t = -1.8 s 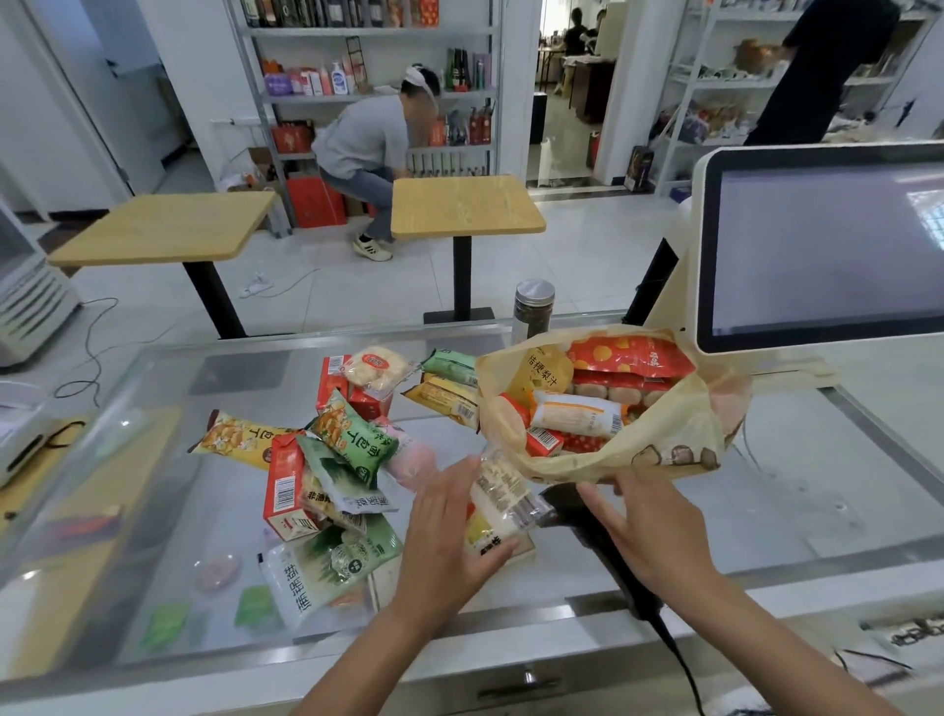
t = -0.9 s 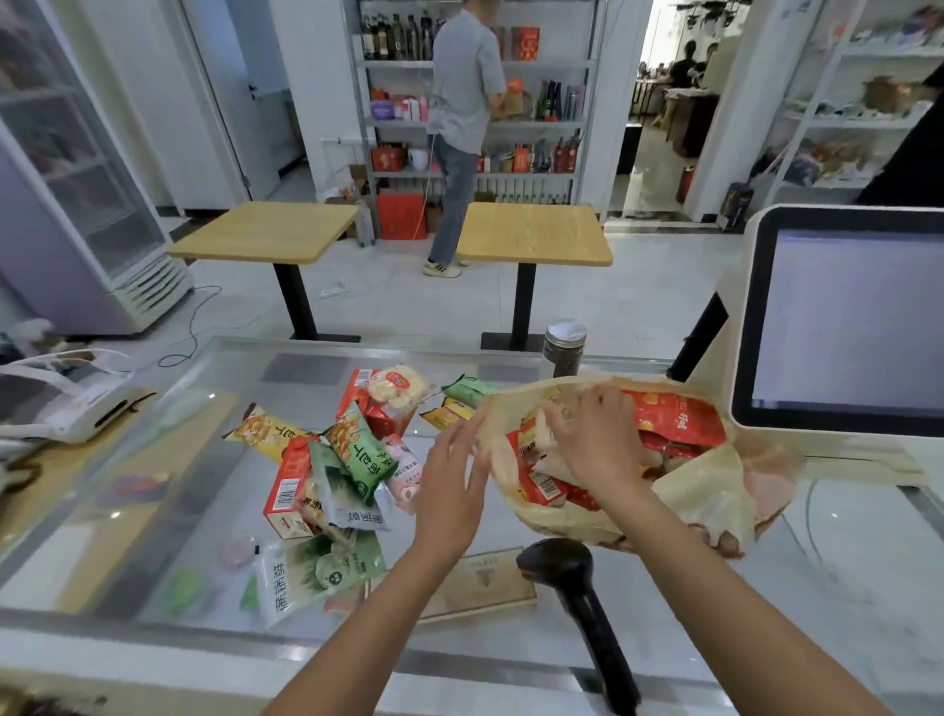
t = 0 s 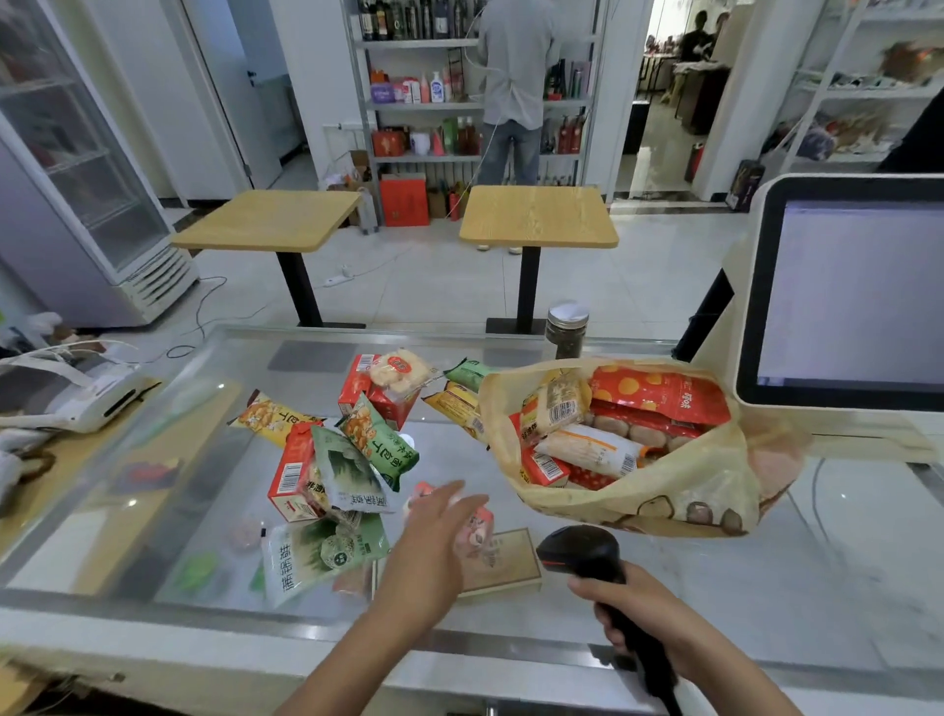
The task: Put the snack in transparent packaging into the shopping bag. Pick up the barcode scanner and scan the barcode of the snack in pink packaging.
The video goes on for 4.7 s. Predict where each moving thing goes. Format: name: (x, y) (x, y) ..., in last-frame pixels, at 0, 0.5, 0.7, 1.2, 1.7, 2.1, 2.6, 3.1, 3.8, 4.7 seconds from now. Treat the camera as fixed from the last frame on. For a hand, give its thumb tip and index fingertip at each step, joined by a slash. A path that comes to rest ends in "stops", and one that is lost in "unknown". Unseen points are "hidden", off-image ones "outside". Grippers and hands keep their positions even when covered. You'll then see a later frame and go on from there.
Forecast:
black barcode scanner: (609, 590) (635, 599) (634, 598) (630, 596) (631, 596) (634, 600) (619, 579) (600, 501) (594, 487) (568, 571)
pink snack packet: (460, 520) (477, 527) (460, 518) (455, 520) (482, 556) (500, 547) (497, 541) (485, 516) (486, 516) (456, 508)
left hand: (438, 542)/(485, 482) (485, 516)/(472, 504) (454, 488)/(444, 527) (427, 515)/(437, 519) (481, 598)/(456, 541) (492, 574)/(474, 540) (499, 568)/(473, 531) (495, 542)/(461, 519) (491, 541)/(461, 516) (460, 526)/(435, 524)
right hand: (564, 586)/(582, 593) (587, 592)/(602, 597) (588, 592)/(601, 596) (582, 587)/(595, 591) (584, 587)/(592, 586) (586, 593)/(600, 596) (591, 517)/(579, 576) (539, 419)/(545, 514) (525, 409)/(544, 508) (530, 514)/(543, 562)

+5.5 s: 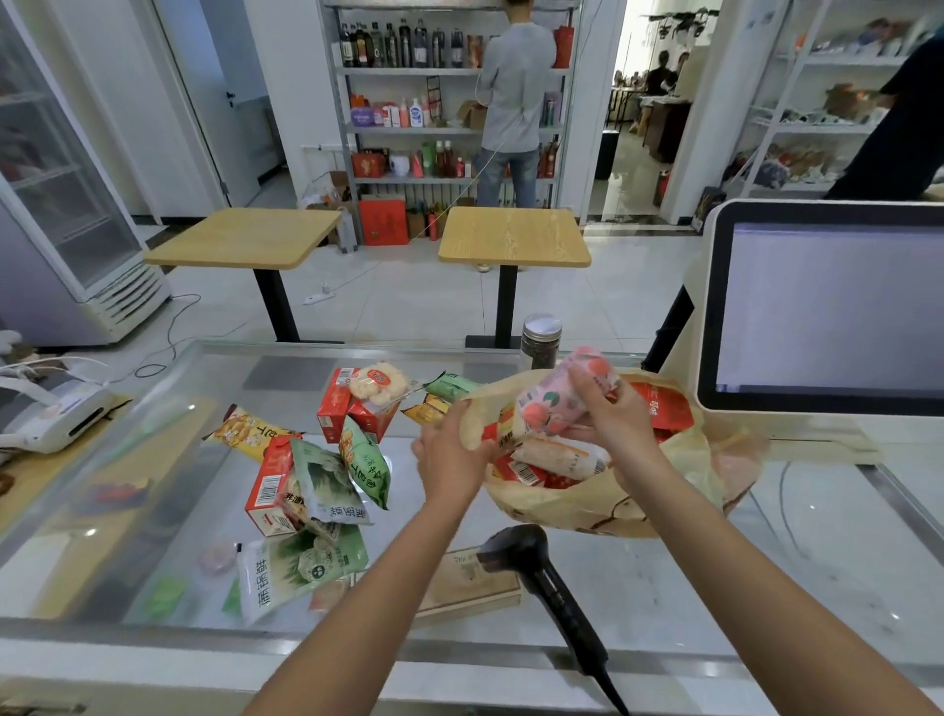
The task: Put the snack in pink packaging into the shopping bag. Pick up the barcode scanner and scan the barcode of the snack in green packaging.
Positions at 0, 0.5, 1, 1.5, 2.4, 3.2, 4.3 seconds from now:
black barcode scanner: (549, 585) (549, 585) (549, 585) (549, 585) (541, 585) (567, 594) (580, 591)
pink snack packet: (561, 394) (501, 426) (497, 464) (489, 467) (473, 471) stops
bright green snack packet: (364, 462) (364, 462) (364, 462) (364, 462) (361, 448) (463, 563) (468, 611)
left hand: (492, 432)/(470, 402) (468, 440)/(460, 387) (468, 440)/(449, 392) (453, 466)/(443, 414) (383, 490)/(378, 455) (425, 582)/(457, 533) (437, 627)/(468, 568)
right hand: (570, 366)/(570, 372) (474, 400)/(519, 411) (470, 417)/(500, 415) (468, 440)/(479, 425) (502, 564)/(512, 573) (525, 564)/(536, 586) (539, 552)/(550, 580)

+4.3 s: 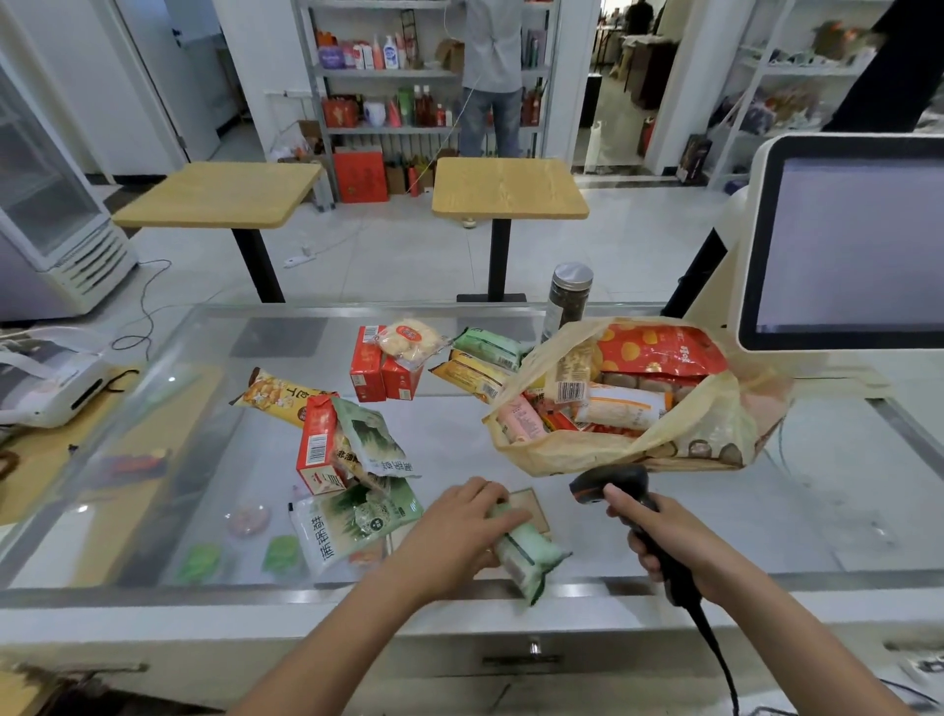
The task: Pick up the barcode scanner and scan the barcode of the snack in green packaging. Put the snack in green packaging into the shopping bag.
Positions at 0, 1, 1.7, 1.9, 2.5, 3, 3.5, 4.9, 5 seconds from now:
black barcode scanner: (642, 524) (708, 511) (686, 543) (638, 543) (621, 537) stops
bright green snack packet: (527, 551) (557, 498) (549, 500) (528, 500) (568, 462) (561, 392) (545, 411) stops
left hand: (498, 566)/(524, 511) (558, 516)/(526, 488) (557, 519)/(520, 501) (543, 518)/(512, 517) (594, 483)/(571, 446) (494, 383)/(514, 390) (506, 383)/(461, 384) (519, 376)/(528, 395) (515, 382)/(523, 404)
right hand: (600, 491)/(606, 517) (677, 444)/(671, 523) (659, 488)/(649, 544) (615, 498)/(613, 541) (589, 466)/(589, 417) (563, 397)/(598, 373) (580, 376)/(619, 371) (726, 386)/(752, 389) (732, 384)/(761, 383)

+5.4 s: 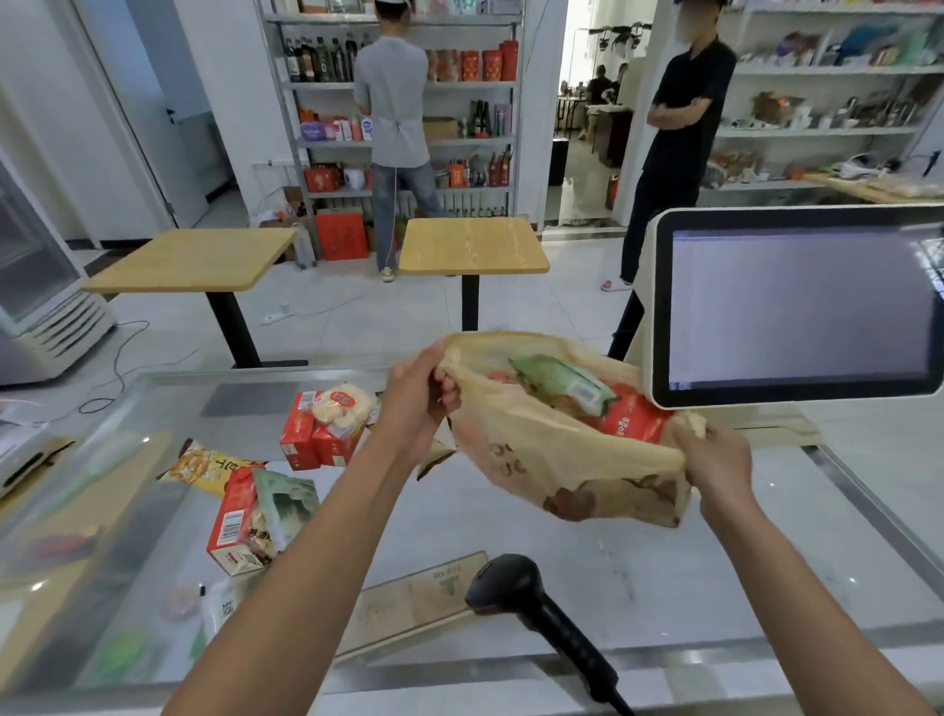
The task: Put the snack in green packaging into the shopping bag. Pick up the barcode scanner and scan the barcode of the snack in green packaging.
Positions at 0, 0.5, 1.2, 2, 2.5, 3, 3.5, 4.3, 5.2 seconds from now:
black barcode scanner: (544, 616) (544, 616) (544, 616) (532, 608) (540, 600) (550, 597) (562, 605) (549, 547) (540, 595)
beige plastic shopping bag: (563, 435) (547, 457) (561, 461) (559, 475) stops
bright green snack packet: (562, 385) (562, 385) (495, 447) (488, 469) stops
flat green and white pouch: (286, 506) (286, 506) (286, 506) (308, 507) (359, 546) (403, 582) (405, 588) (416, 587) (402, 576)
left hand: (445, 348)/(441, 377) (429, 431)/(427, 450) (410, 439)/(430, 480) (316, 544)/(247, 526) (397, 554)/(392, 505) (449, 624)/(428, 603) (423, 617)/(390, 580) (450, 646)/(429, 603) (393, 633)/(404, 600)
right hand: (677, 423)/(672, 441) (619, 443)/(662, 401) (521, 458)/(545, 452) (498, 568)/(511, 589) (509, 559)/(516, 612) (516, 552)/(520, 603) (529, 559)/(534, 615) (485, 493)/(518, 573) (502, 555)/(521, 603)

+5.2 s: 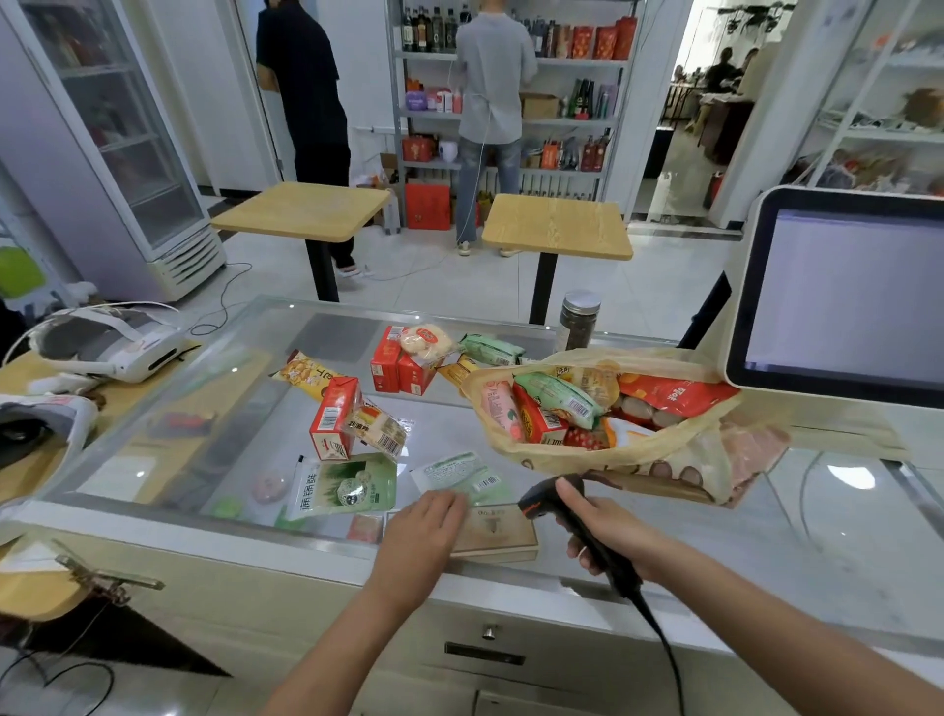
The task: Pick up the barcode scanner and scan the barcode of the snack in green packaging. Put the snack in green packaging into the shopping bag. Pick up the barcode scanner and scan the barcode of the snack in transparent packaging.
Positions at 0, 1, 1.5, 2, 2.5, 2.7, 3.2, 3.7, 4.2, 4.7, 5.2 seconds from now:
black barcode scanner: (581, 527) (578, 526) (578, 526) (578, 526) (571, 524) (566, 521) (563, 514) (567, 516) (620, 498) (644, 469) (633, 506)
beige plastic shopping bag: (617, 425) (617, 419) (622, 403) (607, 413) stops
flat green and white pouch: (462, 481) (588, 409) (558, 368) (531, 399) stops
snack in transparent packaging: (376, 430) (376, 430) (376, 430) (376, 430) (385, 426) (407, 433) (475, 461) (452, 459) (501, 497) (514, 495) (516, 498)
red snack box: (335, 418) (335, 418) (335, 418) (335, 418) (339, 404) (367, 407) (441, 422) (420, 417) (418, 425) stops
left hand: (447, 526)/(462, 499) (487, 411)/(498, 396) (487, 380)/(504, 354) (468, 429)/(463, 398) (361, 423)/(323, 418) (385, 428)/(356, 421) (458, 447)/(426, 429) (427, 461)/(415, 406) (503, 530)/(490, 500) (514, 524)/(493, 510) (526, 532)/(498, 492)
right hand: (554, 479)/(563, 526) (633, 400)/(630, 407) (599, 355)/(592, 367) (589, 440)/(603, 454) (567, 491)/(566, 514) (560, 478)/(550, 507) (557, 471)/(543, 512) (559, 471)/(545, 517) (597, 441)/(591, 515) (612, 408)/(616, 491) (606, 450)/(604, 520)

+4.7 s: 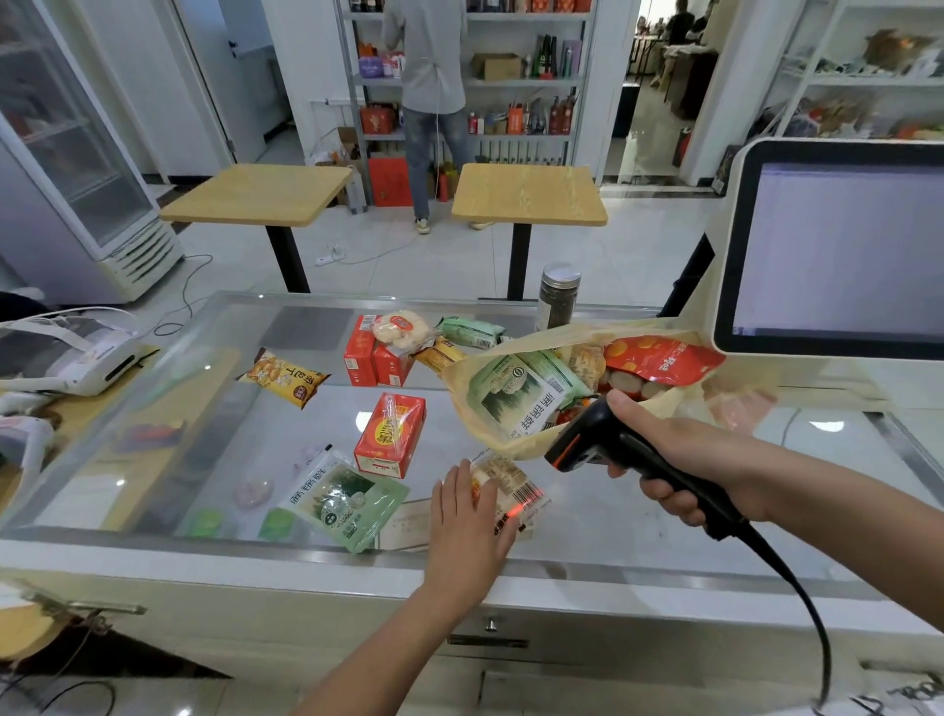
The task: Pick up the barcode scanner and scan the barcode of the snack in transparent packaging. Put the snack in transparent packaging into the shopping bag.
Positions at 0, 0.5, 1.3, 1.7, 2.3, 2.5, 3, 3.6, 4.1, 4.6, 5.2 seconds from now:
black barcode scanner: (642, 455) (631, 491) (624, 519) (618, 496) stops
beige plastic shopping bag: (590, 391) (590, 391) (590, 391) (607, 393) (591, 380) (587, 395) (579, 357) (635, 258) (619, 374) (612, 379) (610, 389)
snack in transparent packaging: (507, 489) (509, 493) (522, 479) (548, 391) (571, 336) (618, 297) stops
left hand: (509, 515)/(486, 500) (522, 521)/(490, 481) (526, 494)/(502, 458) (480, 395)/(475, 371) (452, 335)/(461, 288) (451, 369)/(452, 327) (473, 308)/(480, 263) (496, 189)/(502, 140) (484, 317)/(503, 279) (550, 400)/(523, 403) (572, 430)/(544, 352)
right hand: (605, 394)/(613, 478) (600, 436)/(601, 506) (546, 438)/(548, 452) (567, 369)/(568, 376) (605, 314)/(608, 333) (656, 371)/(684, 374) (570, 393)/(590, 379) (814, 187)/(820, 176) (763, 331)/(796, 329) (682, 462)/(697, 378) (661, 466)/(707, 378)

